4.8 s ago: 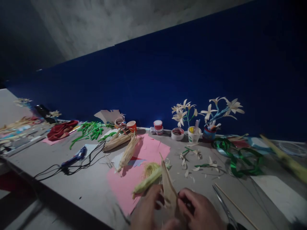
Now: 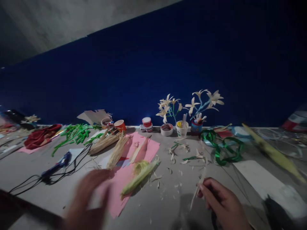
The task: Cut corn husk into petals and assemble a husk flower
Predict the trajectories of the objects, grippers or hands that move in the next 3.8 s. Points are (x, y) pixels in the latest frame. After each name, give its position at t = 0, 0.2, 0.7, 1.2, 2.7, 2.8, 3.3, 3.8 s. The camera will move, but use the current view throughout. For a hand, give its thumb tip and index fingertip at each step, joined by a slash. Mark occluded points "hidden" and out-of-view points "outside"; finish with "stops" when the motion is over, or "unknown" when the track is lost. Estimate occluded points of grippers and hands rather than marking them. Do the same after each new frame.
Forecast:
narrow corn husk strip: (199, 185) (220, 184) (218, 186) (209, 194) (217, 188) (216, 190) (215, 189) (213, 193)
right hand: (197, 183)/(198, 193) (216, 189)/(215, 200) (213, 189)/(215, 202) (212, 193)/(210, 197) (210, 191)/(213, 200) (212, 187)/(215, 199) (206, 192)/(207, 199) (207, 193)/(208, 202)

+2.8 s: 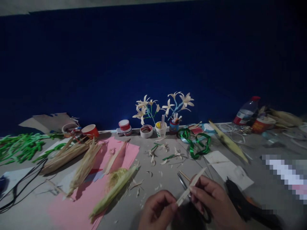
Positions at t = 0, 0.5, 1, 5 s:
narrow corn husk strip: (192, 185) (191, 184) (189, 189) (196, 191)
left hand: (179, 201)/(175, 212) (177, 201)/(174, 212) (172, 205)/(172, 213) (176, 200)/(174, 209)
right hand: (188, 184)/(192, 194) (183, 191)/(185, 196) (184, 191)/(186, 198) unknown

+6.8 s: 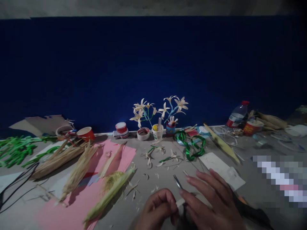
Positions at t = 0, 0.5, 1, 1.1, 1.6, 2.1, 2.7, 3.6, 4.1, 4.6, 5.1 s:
narrow corn husk strip: (181, 203) (178, 199) (175, 201) (179, 198) (179, 202) (181, 198) (179, 201) (179, 203) (185, 201) (182, 203) (186, 212)
left hand: (175, 205)/(172, 210) (167, 200)/(176, 202) (158, 198)/(164, 200) (154, 195)/(159, 190) (167, 201)/(174, 204) (171, 202)/(176, 209) (167, 206)/(173, 215) (164, 208)/(169, 217) (165, 210)/(172, 221) (163, 208)/(170, 219) (184, 213)/(178, 215)
right hand: (194, 199)/(182, 196) (187, 200)/(183, 206) (189, 201)/(188, 213) (191, 200)/(191, 213) (189, 200)/(189, 211) (187, 200)/(186, 206) (190, 204)/(185, 205) (191, 198)/(187, 206) (199, 191)/(196, 199) (199, 196)/(191, 202) (194, 201)/(183, 197)

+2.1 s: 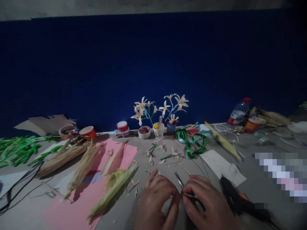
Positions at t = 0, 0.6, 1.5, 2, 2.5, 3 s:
narrow corn husk strip: (182, 194) (181, 197) (181, 199) (186, 197) (184, 198) (188, 207)
left hand: (173, 198)/(178, 204) (169, 201)/(174, 210) (166, 204)/(171, 212) (167, 205)/(174, 215) (165, 203)/(172, 214) (185, 208)/(180, 210)
right hand: (188, 196)/(187, 202) (191, 200)/(186, 200) (192, 194)/(188, 202) (200, 187)/(197, 195) (200, 192)/(193, 198) (195, 197)/(184, 192)

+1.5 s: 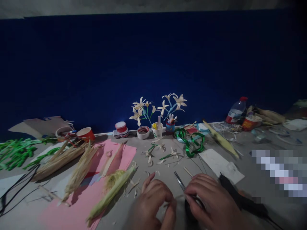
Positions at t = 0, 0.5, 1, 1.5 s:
narrow corn husk strip: (180, 198) (186, 196) (183, 198) (187, 207)
left hand: (165, 204)/(171, 212) (166, 205)/(173, 215) (165, 204)/(171, 213) (185, 207)/(180, 209)
right hand: (192, 193)/(188, 201) (199, 186)/(196, 194) (199, 190)/(192, 197) (194, 196)/(184, 192)

